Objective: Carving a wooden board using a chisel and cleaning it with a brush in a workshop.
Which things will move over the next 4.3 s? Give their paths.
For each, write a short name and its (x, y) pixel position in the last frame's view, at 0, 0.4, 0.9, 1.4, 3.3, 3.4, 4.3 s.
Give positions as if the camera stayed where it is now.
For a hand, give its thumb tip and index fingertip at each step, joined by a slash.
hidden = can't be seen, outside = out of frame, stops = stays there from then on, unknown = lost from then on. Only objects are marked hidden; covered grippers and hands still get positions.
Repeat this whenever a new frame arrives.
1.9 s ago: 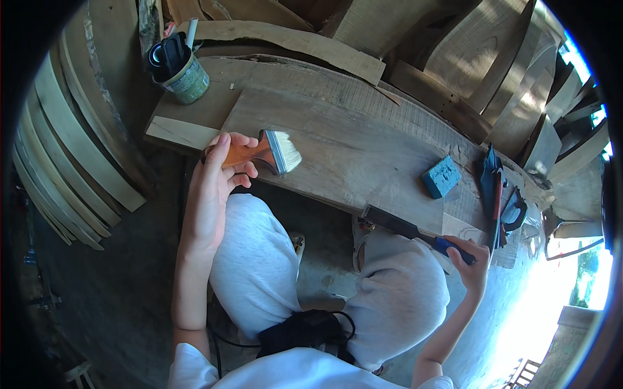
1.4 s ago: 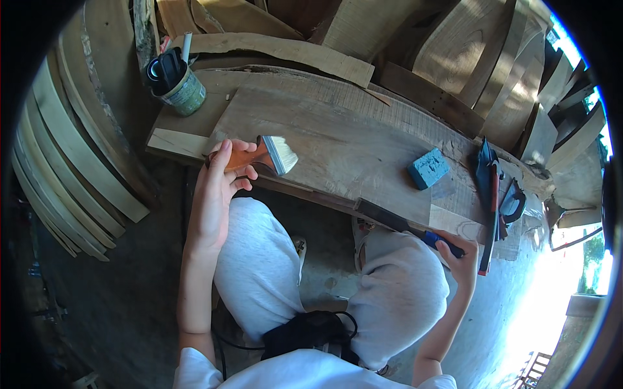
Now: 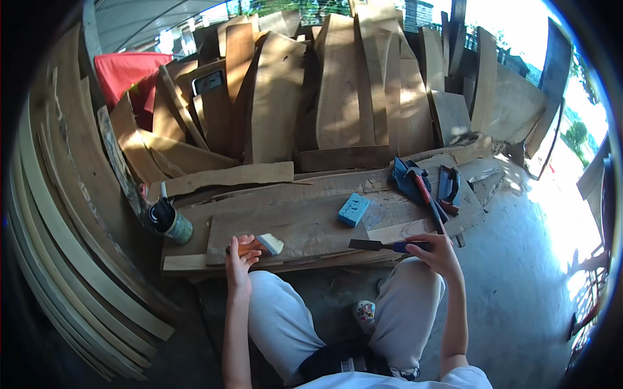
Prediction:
paintbrush with orange wooden handle: (261, 244) (278, 228) (378, 201) stops
chisel with blue handle: (389, 246) (376, 260) (354, 269) (357, 265) (351, 254) (354, 251) (386, 271)
left hand: (231, 238)/(245, 238) (257, 214)/(265, 218) (354, 206)/(350, 206) (278, 209)/(263, 202) (322, 227)/(322, 204) (329, 237)/(326, 214) (349, 263)/(348, 236)
right hand: (408, 248)/(407, 240) (378, 279)/(381, 267) (358, 303)/(357, 288) (366, 294)/(361, 277) (356, 289)/(357, 260) (358, 283)/(359, 256) (392, 294)/(394, 274)

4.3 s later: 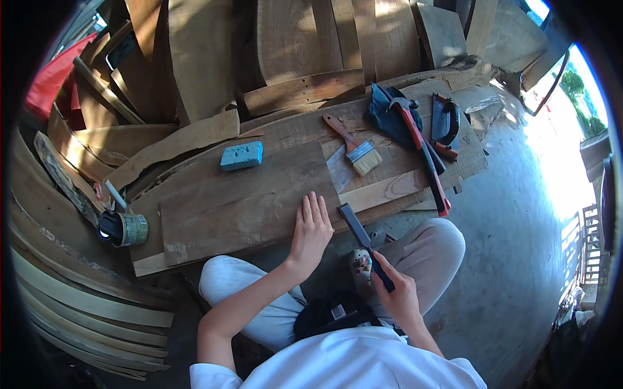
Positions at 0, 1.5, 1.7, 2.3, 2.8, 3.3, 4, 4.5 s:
chisel with blue handle: (368, 248) (355, 223) (361, 235) (361, 234) (362, 235) (376, 241) (389, 236) (314, 219)
wide brown wooden board: (248, 207) (248, 207) (248, 207) (248, 207) (240, 200) (235, 203) (232, 190) (231, 173)
left hand: (324, 228)/(318, 197) (321, 220)/(321, 198) (322, 221)/(322, 199) (315, 228)/(306, 186) (274, 234)/(265, 200) (261, 228)/(269, 209) (255, 178)/(241, 171) (239, 140)/(230, 147)
right hand: (376, 277)/(377, 252) (362, 253)/(364, 230) (368, 263)/(369, 239) (369, 260)/(372, 239) (370, 260)/(371, 238) (387, 269)/(387, 249) (398, 269)/(402, 246) (332, 248)/(328, 226)

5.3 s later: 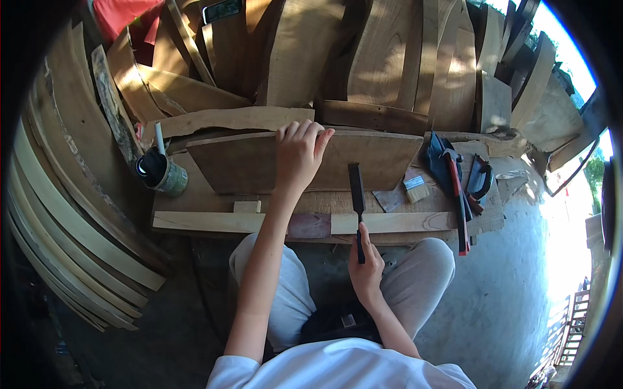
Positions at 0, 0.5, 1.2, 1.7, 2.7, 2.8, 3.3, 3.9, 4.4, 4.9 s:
chisel with blue handle: (359, 213) (375, 206) (367, 218) (361, 177) (452, 156) (456, 158) (457, 159) (457, 160) (464, 163) (463, 161)
left hand: (333, 132)/(321, 135) (334, 140)/(321, 142) (339, 145)/(324, 140) (328, 139)/(322, 143) (325, 147)/(316, 147) (329, 150)/(318, 146) (328, 151)/(318, 144) (322, 152)/(316, 147) (318, 148)/(317, 147) (318, 146)/(317, 147)
right hand: (355, 243)/(364, 223) (372, 239)/(381, 219) (378, 236)/(382, 222) (338, 150)/(348, 168) (497, 137)/(498, 153) (500, 140)/(500, 155) (507, 142)/(505, 157) (501, 145)/(500, 158) (511, 149)/(508, 163) (510, 149)/(506, 162)

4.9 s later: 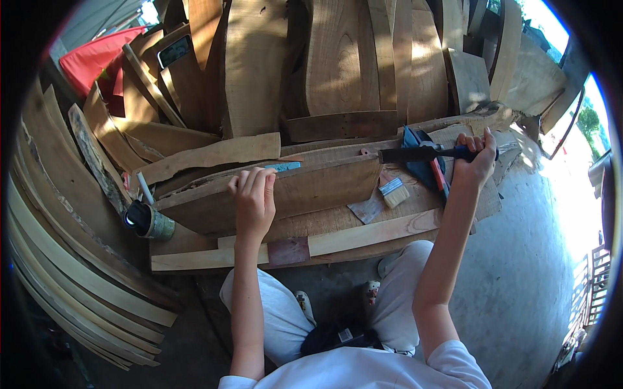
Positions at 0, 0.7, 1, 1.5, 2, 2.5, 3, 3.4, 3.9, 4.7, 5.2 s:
chisel with blue handle: (437, 153) (440, 152) (425, 154) (434, 155) (433, 154) (423, 154) (410, 154) (418, 153) (406, 153) (425, 151) (418, 150)
left hand: (274, 176)/(274, 175) (271, 177)/(272, 177) (272, 177)/(274, 177) (274, 177)/(275, 177) (272, 177)/(273, 178) (269, 177)/(270, 178) (265, 177)/(266, 179) (266, 177)/(267, 180) (262, 178)/(264, 181) (261, 178)/(261, 181) unknown
right hand: (488, 128)/(486, 144) (488, 126)/(487, 142) (469, 124)/(468, 140) (477, 125)/(476, 139) (477, 127)/(476, 142) (466, 124)/(466, 137) (454, 122)/(455, 137) (461, 122)/(461, 138) (452, 122)/(452, 138) (468, 123)/(468, 138) (466, 122)/(466, 138)

